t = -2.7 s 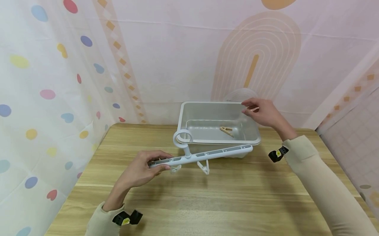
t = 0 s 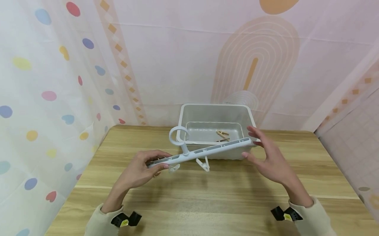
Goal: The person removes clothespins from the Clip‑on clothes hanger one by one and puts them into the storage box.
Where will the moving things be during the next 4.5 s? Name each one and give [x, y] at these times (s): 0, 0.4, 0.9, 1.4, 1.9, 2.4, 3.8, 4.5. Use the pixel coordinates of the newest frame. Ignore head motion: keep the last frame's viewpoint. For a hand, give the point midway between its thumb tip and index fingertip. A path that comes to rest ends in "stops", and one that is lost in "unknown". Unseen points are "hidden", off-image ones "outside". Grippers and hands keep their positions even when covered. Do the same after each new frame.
white clothespin: [204, 165] [204, 163] [204, 163] [204, 163] [204, 162] [205, 163] [216, 159] [217, 160]
right hand: [236, 139] [233, 148] [224, 158] [213, 163] [204, 163] [195, 162] [206, 158] [208, 157]

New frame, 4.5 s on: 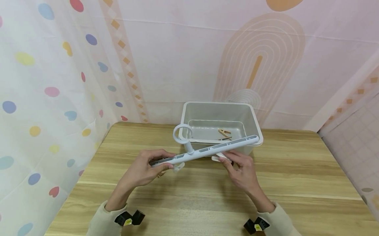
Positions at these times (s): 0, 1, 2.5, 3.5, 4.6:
white clothespin: [220, 158] [227, 159] [261, 137] [252, 118] [241, 107]
right hand: [211, 155] [217, 160] [251, 139] [242, 120] [233, 111]

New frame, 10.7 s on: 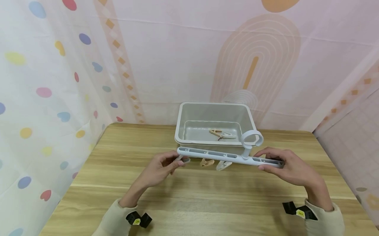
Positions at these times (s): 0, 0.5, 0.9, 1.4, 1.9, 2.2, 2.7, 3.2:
gray clothespin: [183, 159] [178, 158] [180, 159] [181, 158] [172, 152] [169, 148] [172, 132] [175, 121]
left hand: [176, 160] [174, 159] [175, 159] [174, 159] [170, 154] [168, 149] [168, 134] [173, 123]

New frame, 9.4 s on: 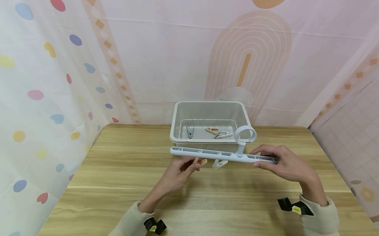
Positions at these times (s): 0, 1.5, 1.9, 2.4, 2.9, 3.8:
light orange clothespin: [200, 162] [194, 159] [192, 159] [185, 149] [179, 140] [181, 123]
left hand: [193, 160] [185, 157] [183, 159] [178, 157] [170, 140] [174, 125]

